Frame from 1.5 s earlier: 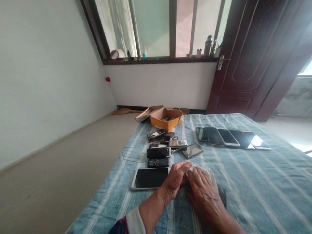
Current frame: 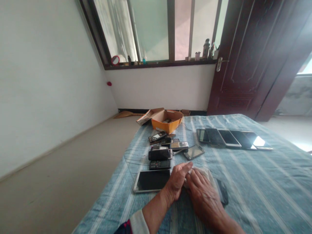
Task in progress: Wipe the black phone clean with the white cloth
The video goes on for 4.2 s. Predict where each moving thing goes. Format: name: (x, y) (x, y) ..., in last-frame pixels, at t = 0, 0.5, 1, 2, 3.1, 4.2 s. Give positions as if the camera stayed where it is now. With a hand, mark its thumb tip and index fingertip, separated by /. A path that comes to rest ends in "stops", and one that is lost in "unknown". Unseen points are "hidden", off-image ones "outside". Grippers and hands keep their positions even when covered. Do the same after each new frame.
white cloth: (204, 177) (203, 178) (203, 178) (202, 177) (202, 177) (201, 185)
right hand: (194, 188)/(185, 175) (196, 192)/(186, 178) (196, 189)/(187, 175) (190, 188)/(188, 170) (188, 188)/(188, 167) (191, 198)/(185, 178)

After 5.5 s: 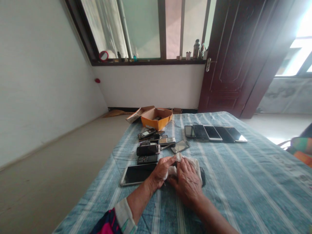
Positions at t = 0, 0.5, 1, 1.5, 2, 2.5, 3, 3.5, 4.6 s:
black smartphone: (190, 173) (190, 173) (188, 170) (188, 173) (186, 170) (185, 170) stops
white cloth: (186, 166) (184, 166) (197, 172) (183, 167) (190, 170) (192, 171) (186, 171) (187, 172) (190, 176)
right hand: (172, 176)/(178, 158) (169, 177)/(173, 158) (190, 182)/(194, 166) (170, 180)/(173, 161) (180, 181)/(186, 163) (187, 183)/(189, 166) (181, 187)/(177, 164) (184, 186)/(179, 165) (184, 189)/(182, 165)

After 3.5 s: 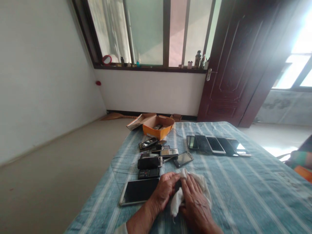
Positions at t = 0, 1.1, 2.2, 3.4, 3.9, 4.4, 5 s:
white cloth: (191, 188) (196, 194) (195, 204) (194, 190) (188, 194) (195, 188) (197, 188)
left hand: (182, 174)/(182, 178) (183, 177)/(181, 178) (183, 175)/(182, 178) (183, 179)/(182, 176) stops
right hand: (189, 205)/(183, 180) (189, 208)/(186, 180) (191, 228)/(183, 192) (185, 201)/(179, 182) (191, 192)/(183, 187) (195, 184)/(193, 178) (194, 204)/(188, 186)

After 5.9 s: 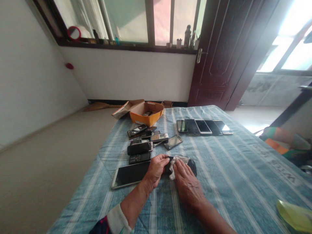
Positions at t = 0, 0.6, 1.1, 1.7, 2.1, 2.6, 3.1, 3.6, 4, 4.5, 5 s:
white cloth: (178, 164) (172, 161) (177, 162) (171, 161) (186, 165) (185, 164) (186, 161) (173, 163) (169, 163) (175, 165) (182, 162)
left hand: (172, 159)/(171, 158) (171, 157)/(171, 158) (172, 158)/(171, 158) (172, 159)/(171, 158) (172, 158)/(170, 157) (173, 160)/(172, 156) (175, 168)/(178, 166) (174, 165)/(173, 169) (172, 163)/(170, 171) (174, 166)/(172, 171) (174, 166)/(176, 168)
right hand: (181, 177)/(173, 165) (169, 175)/(166, 161) (175, 174)/(172, 161) (171, 174)/(167, 160) (184, 177)/(182, 163) (190, 171)/(181, 162) (190, 161)/(186, 164) (175, 163)/(175, 165) (170, 163)/(172, 166) (176, 162)/(174, 167) (183, 161)/(180, 164)

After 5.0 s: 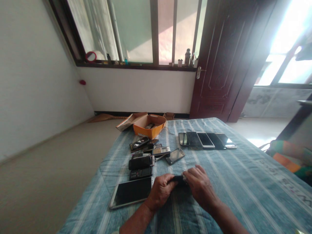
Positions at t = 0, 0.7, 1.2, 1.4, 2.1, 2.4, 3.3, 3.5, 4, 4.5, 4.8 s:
white cloth: (186, 178) (196, 175) (177, 177) (176, 178) (196, 176) (180, 176) (174, 176) (174, 176) (179, 176) (193, 172) (194, 168)
right hand: (186, 177)/(184, 181) (196, 175)/(193, 176) (178, 177)/(178, 182) (177, 178)/(176, 182) (197, 176)/(193, 176) (180, 176)/(179, 180) (176, 176)/(172, 177) (177, 175)/(173, 177) (182, 175)/(176, 174) (194, 172)/(189, 171) (195, 168)/(191, 172)

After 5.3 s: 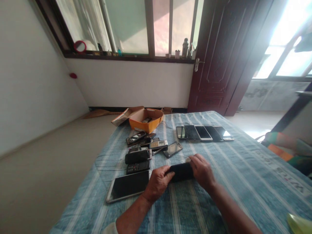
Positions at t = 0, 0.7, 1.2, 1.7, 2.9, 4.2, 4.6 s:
white cloth: (189, 160) (170, 170) (177, 167) (171, 169) (185, 164) (174, 166) (178, 163)
left hand: (174, 173)/(174, 178) (173, 174)/(171, 179) (176, 174)/(176, 175) (176, 173)/(176, 175) (179, 176)/(179, 173) (182, 175)/(185, 173) (182, 174)/(184, 175)
right hand: (192, 160)/(188, 163) (171, 170)/(167, 170) (181, 166)/(173, 166) (176, 170)/(167, 167) (183, 164)/(179, 164) (176, 173)/(167, 169) (182, 168)/(172, 164)

